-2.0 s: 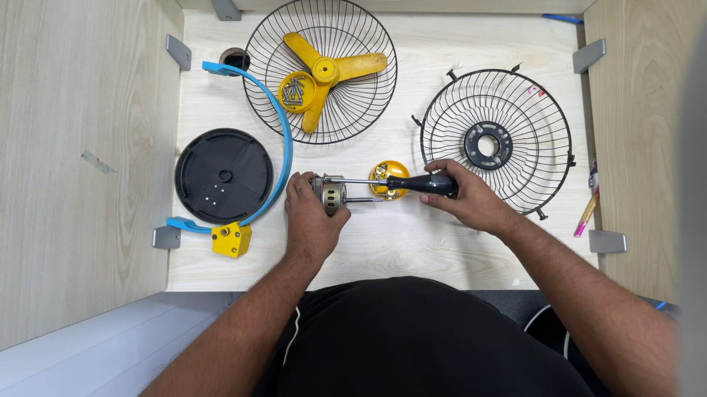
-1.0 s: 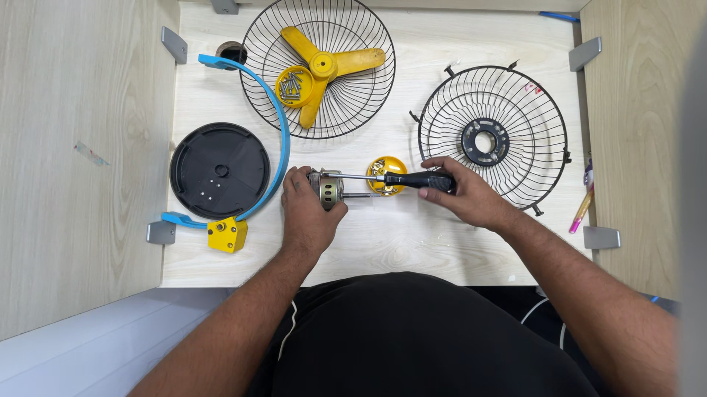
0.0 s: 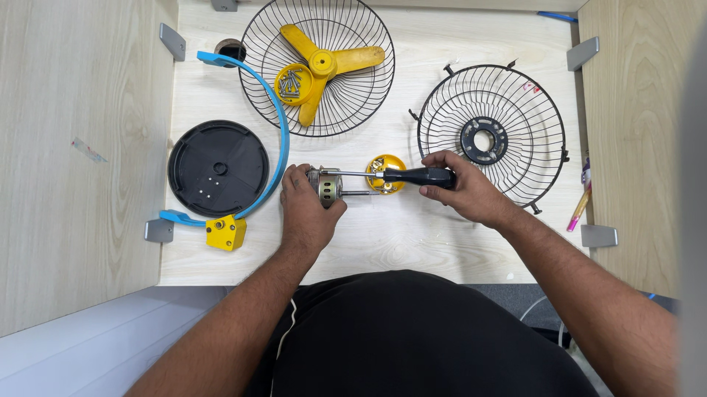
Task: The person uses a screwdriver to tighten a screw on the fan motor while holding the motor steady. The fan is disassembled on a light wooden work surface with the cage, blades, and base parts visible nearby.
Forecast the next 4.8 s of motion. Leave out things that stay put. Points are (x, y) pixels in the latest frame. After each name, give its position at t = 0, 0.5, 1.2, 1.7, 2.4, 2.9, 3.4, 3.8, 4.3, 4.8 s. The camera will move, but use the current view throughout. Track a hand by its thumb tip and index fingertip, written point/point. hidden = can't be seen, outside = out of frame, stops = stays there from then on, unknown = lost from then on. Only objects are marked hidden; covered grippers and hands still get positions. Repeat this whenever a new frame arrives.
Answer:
right hand: (417, 186)/(423, 164) (420, 185)/(424, 162) (418, 184)/(422, 168) (418, 183)/(424, 169) (422, 182)/(426, 171) (420, 184)/(425, 164) (420, 183)/(422, 166) (421, 178)/(424, 178) (418, 185)/(425, 171) (415, 183)/(423, 166)

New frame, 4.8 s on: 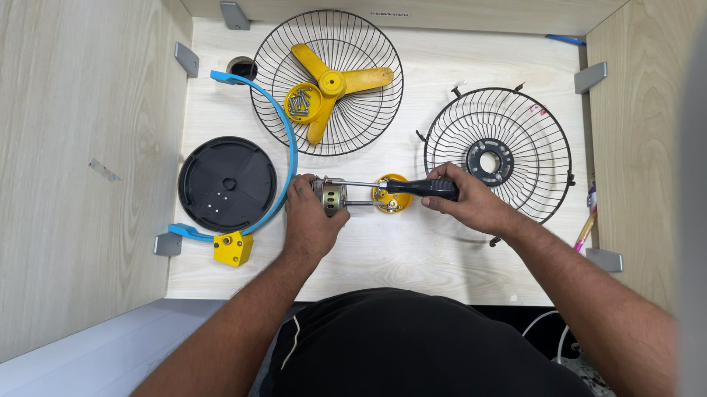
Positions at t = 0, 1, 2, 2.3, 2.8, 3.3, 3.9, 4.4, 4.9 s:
right hand: (422, 198)/(429, 182) (425, 197)/(430, 183) (427, 189)/(431, 197) (426, 195)/(431, 178) (432, 195)/(432, 173) (432, 192)/(433, 171) (435, 182)/(431, 181) (440, 175)/(435, 181) (434, 183)/(435, 191)

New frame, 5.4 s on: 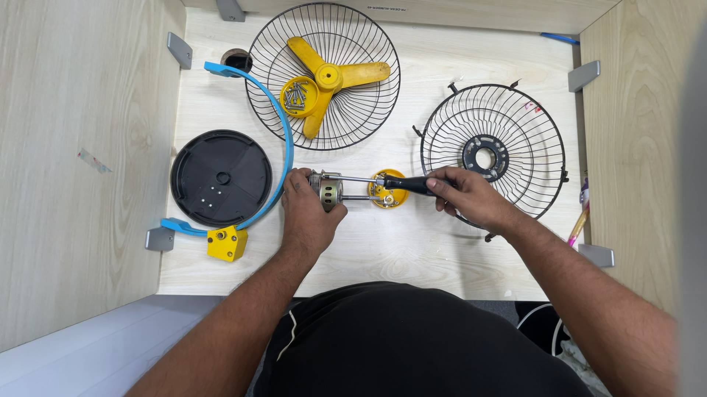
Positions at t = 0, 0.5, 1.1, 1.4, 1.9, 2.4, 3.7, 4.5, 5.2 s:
black-handled screwdriver: (399, 183) (401, 177) (400, 181) (400, 177) (400, 176) (398, 171) (395, 164) stops
right hand: (429, 181)/(426, 183) (432, 181)/(429, 171) (424, 184)/(428, 177) (425, 184)/(428, 169) (427, 182)/(426, 170) (425, 180)/(430, 154) (423, 166)/(431, 157) stops

